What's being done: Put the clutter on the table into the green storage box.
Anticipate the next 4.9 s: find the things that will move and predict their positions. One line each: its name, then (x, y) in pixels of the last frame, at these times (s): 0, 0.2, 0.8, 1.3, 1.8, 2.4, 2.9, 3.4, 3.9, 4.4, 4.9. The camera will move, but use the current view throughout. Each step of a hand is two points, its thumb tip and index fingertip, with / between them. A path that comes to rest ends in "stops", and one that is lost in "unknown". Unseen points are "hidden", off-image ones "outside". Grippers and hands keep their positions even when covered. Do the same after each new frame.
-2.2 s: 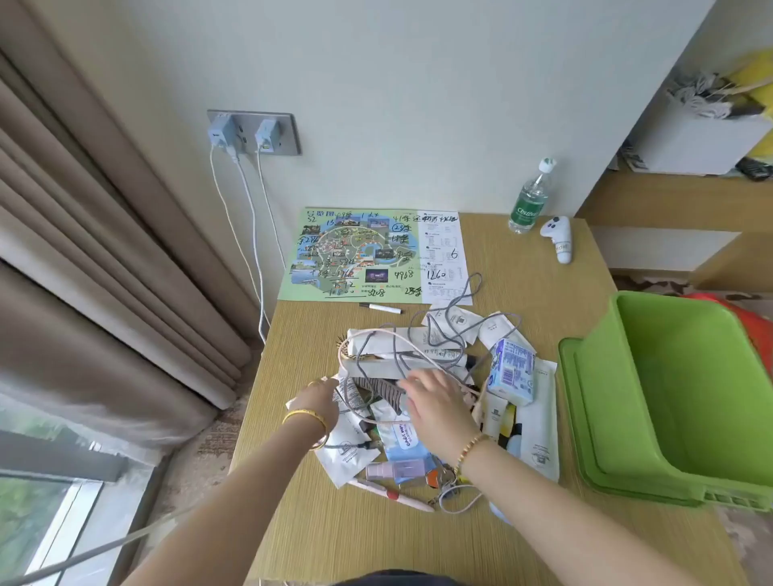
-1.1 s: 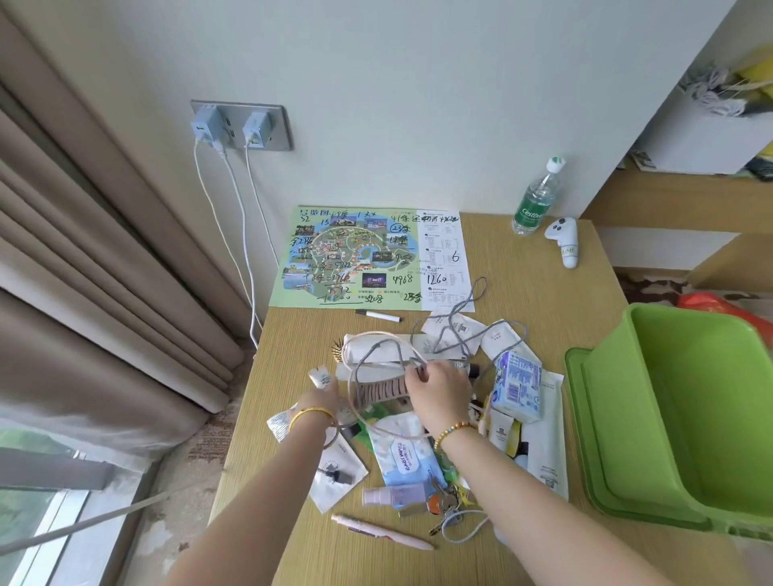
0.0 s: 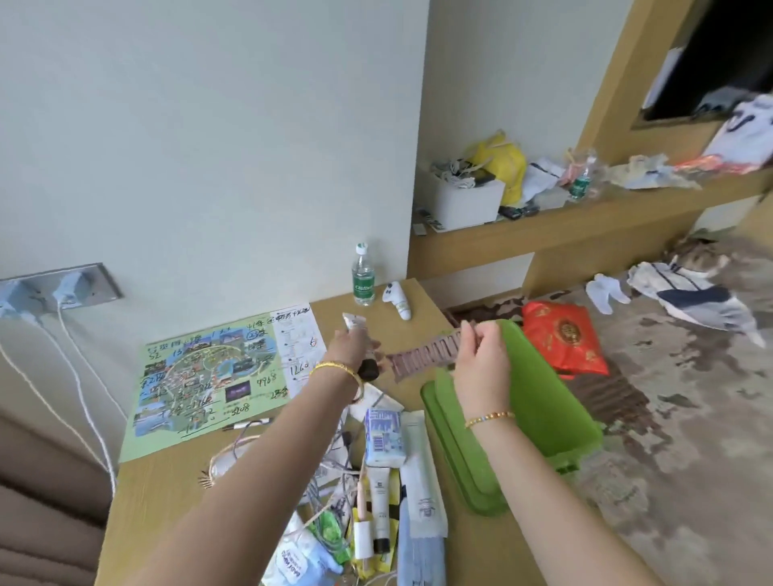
striped brown strip: (425, 355) (518, 383) (510, 392) stops
white tube with black cap: (360, 338) (459, 363) (483, 436) (483, 436) (483, 436) (483, 436) (483, 436) (483, 436) hidden hidden hidden
blue tissue pack: (384, 436) (384, 436) (384, 436) (384, 436) (385, 430) (367, 376) (475, 368) (468, 391) stops
long white packet: (422, 474) (422, 474) (422, 474) (422, 474) (412, 462) (397, 402) (532, 397) (495, 376) (501, 428) stops
white tube with black cap: (379, 505) (379, 505) (379, 505) (379, 505) (379, 505) (379, 505) (379, 505) (379, 505) (379, 505) (383, 491) (351, 385)
white tube with black cap: hidden hidden hidden hidden hidden hidden (414, 458) (414, 458) (414, 458) (403, 455) (412, 377)
left hand: (361, 338)/(366, 338) (465, 363)/(454, 336) (467, 387)/(476, 380) (385, 454)/(366, 438) (395, 444)/(364, 433) (374, 381)/(359, 391) (467, 352)/(460, 361) (415, 387)/(416, 383) (390, 502)/(364, 474) (383, 484)/(373, 487) (352, 390)/(361, 392)
right hand: (467, 322)/(468, 341) (543, 360)/(549, 370) (517, 397)/(509, 399) (408, 489)/(428, 456) (416, 486)/(424, 460) (405, 419)/(402, 428) (567, 389)/(557, 390) (499, 394)/(487, 380) (410, 482)/(416, 476) (407, 475)/(422, 471) (413, 376)/(419, 373)

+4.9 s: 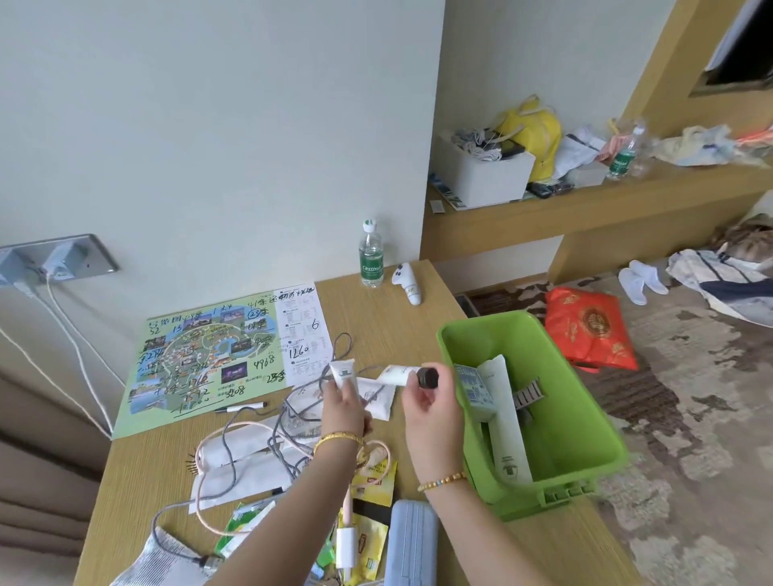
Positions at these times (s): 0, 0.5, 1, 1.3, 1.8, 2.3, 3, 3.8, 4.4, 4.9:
white tube with black cap: (343, 377) (482, 393) (500, 407) stops
white tube with black cap: (406, 377) (516, 394) hidden hidden hidden hidden hidden hidden hidden hidden
yellow tea sachet: (366, 546) (366, 546) (366, 546) (366, 546) (366, 546) (365, 547) (356, 429) hidden hidden hidden
yellow tea sachet: (374, 481) (374, 481) (374, 481) (374, 481) (374, 481) (375, 470) (399, 389) (534, 452) (534, 452) hidden
flat dark case: (372, 511) (372, 511) (372, 511) (372, 511) (372, 511) (372, 511) (372, 511) (372, 511) (363, 499) (362, 478)
left hand: (343, 384)/(352, 386) (483, 380)/(472, 356) (352, 435)/(369, 431) (321, 510)/(330, 503) (333, 544)/(343, 493) (355, 537)/(358, 484) (349, 417)/(341, 420) (378, 427)/(377, 431) (312, 585)/(341, 562) (337, 538)/(348, 537)
right hand: (407, 376)/(415, 374) (524, 401)/(520, 387) (426, 406)/(412, 400) (385, 488)/(374, 492) (372, 504)/(382, 471) (398, 488)/(379, 466) (420, 384)/(420, 386) (420, 435)/(409, 428) (378, 522)/(376, 491) (360, 495)/(369, 451)

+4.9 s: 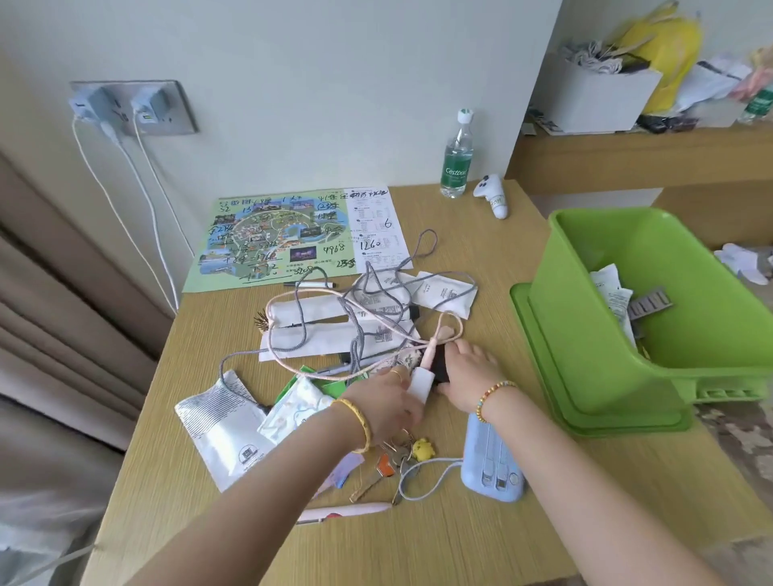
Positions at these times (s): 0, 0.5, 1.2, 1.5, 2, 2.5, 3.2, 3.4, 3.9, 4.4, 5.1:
keys with yellow charm: (397, 459) (398, 468) (575, 348) (666, 314) hidden hidden hidden hidden hidden hidden hidden
flat dark case: (440, 362) (442, 372) (672, 343) (710, 317) hidden hidden hidden hidden hidden hidden hidden
pink pen: (338, 512) (338, 512) (338, 512) (338, 512) (338, 512) (338, 512) (338, 512) (345, 505) (396, 433) (629, 301) hidden
small pink spray bottle: (342, 471) (342, 471) (342, 471) (342, 471) (342, 471) (342, 471) (324, 429) (338, 430) (437, 397) (679, 297) hidden
left hand: (410, 412)/(420, 417) (414, 439)/(416, 434) (542, 278)/(543, 292) (662, 268)/(646, 272) (545, 269)/(550, 266) (284, 391)/(278, 367) (307, 471)/(292, 464) (337, 509)/(324, 487) (377, 439)/(369, 453) (607, 312)/(632, 319) (532, 322)/(551, 290)
right hand: (433, 382)/(445, 343) (435, 384)/(433, 339) (655, 312)/(646, 286) (694, 296)/(698, 299) (631, 280)/(617, 291) (316, 424)/(309, 406) (316, 437)/(315, 417) (325, 431)/(325, 424) (433, 382)/(418, 382) (687, 301)/(685, 286) (596, 313)/(570, 286)

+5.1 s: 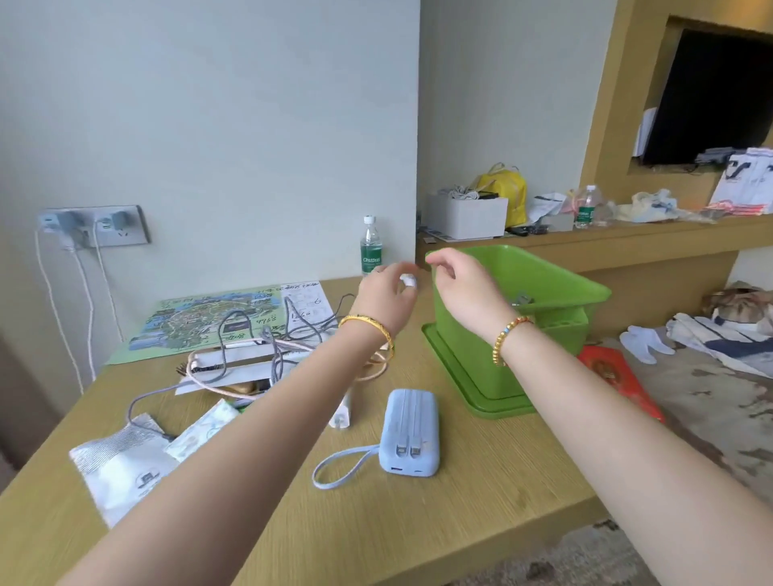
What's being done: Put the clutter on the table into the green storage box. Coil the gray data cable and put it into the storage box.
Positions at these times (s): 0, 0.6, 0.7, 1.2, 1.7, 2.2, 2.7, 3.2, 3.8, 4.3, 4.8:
white patterned pouch: (124, 468) (130, 477) (121, 472) (130, 471) (145, 472) (46, 460) (143, 369) (466, 255) hidden hidden hidden
blue and white wipes pack: (203, 433) (205, 442) (204, 444) (205, 445) (196, 447) (199, 436) (229, 341) (508, 224) hidden hidden hidden
left hand: (403, 286)/(415, 267) (172, 445)/(145, 422) (192, 457)/(150, 423) (139, 448)/(52, 468) (138, 453)/(117, 448) (19, 462)/(22, 454) (120, 366)/(125, 369) (431, 263)/(443, 237) (382, 303)/(395, 282) (128, 400)/(130, 370) (162, 398)/(167, 399)
right hand: (442, 267)/(424, 258) (197, 465)/(223, 435) (190, 476)/(223, 426) (206, 461)/(228, 428) (195, 466)/(219, 425) (235, 446)/(218, 411) (260, 351)/(249, 350) (526, 246)/(517, 213) (433, 296)/(407, 280) (200, 390)/(196, 367) (240, 397)/(231, 372)

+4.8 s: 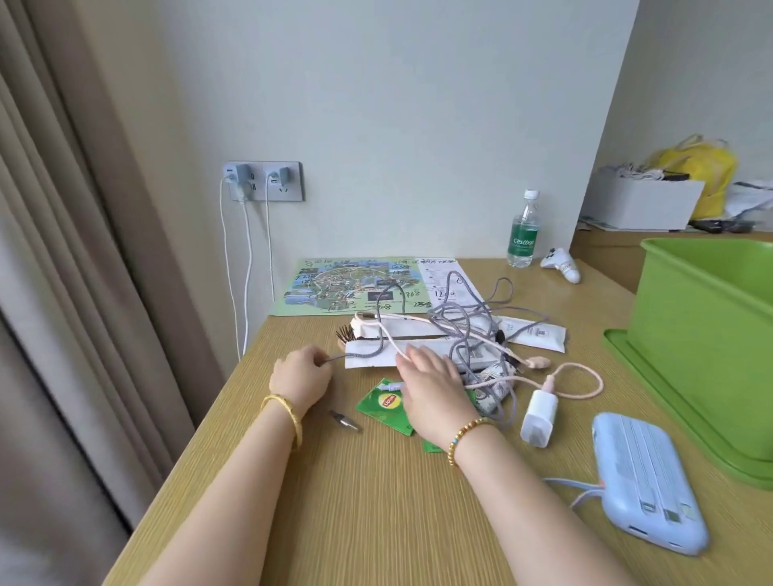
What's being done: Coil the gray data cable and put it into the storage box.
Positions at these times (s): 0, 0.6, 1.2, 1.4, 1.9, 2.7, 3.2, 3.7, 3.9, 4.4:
gray data cable: (453, 320) (411, 322) (401, 348) (385, 344) (395, 340) (390, 340) (386, 325) (383, 326) (366, 314) (375, 352)
left hand: (326, 359)/(328, 361) (309, 298)/(337, 308) (284, 302)/(288, 321) (271, 338)/(265, 356) (392, 328)/(370, 360) (399, 332)/(368, 360) (352, 318)/(353, 334) (306, 300)/(324, 321) (273, 305)/(292, 331) (360, 319)/(344, 351)
right hand: (407, 377)/(396, 346) (455, 343)/(434, 332) (421, 348)/(416, 348) (412, 334)/(411, 335) (388, 341)/(389, 352) (403, 339)/(400, 337) (413, 333)/(410, 336) (403, 337)/(415, 353) (393, 343)/(419, 356) (375, 355)/(386, 364)

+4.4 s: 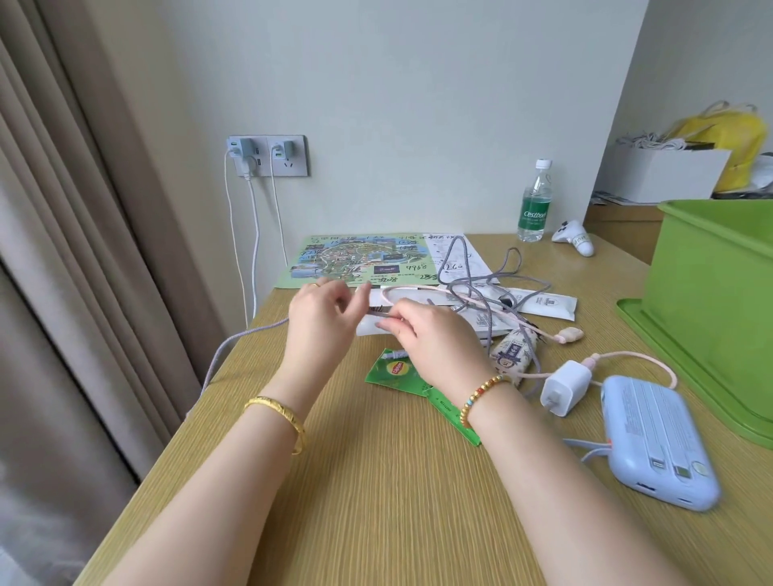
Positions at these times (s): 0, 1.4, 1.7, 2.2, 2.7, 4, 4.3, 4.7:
gray data cable: (377, 312) (390, 277) (395, 292) (389, 287) (402, 356) (395, 258) (393, 303) (434, 289)
left hand: (362, 281)/(346, 312) (324, 270)/(330, 284) (394, 281)/(373, 316) (307, 270)/(319, 273) (418, 304)/(414, 340) (366, 260)/(389, 262) (298, 249)/(311, 260) (308, 286)/(311, 206)
right hand: (377, 316)/(389, 326) (445, 270)/(435, 273) (400, 296)/(398, 303) (461, 283)/(451, 277) (429, 304)/(403, 286) (430, 296)/(419, 297) (450, 296)/(441, 300) (477, 299)/(453, 264)

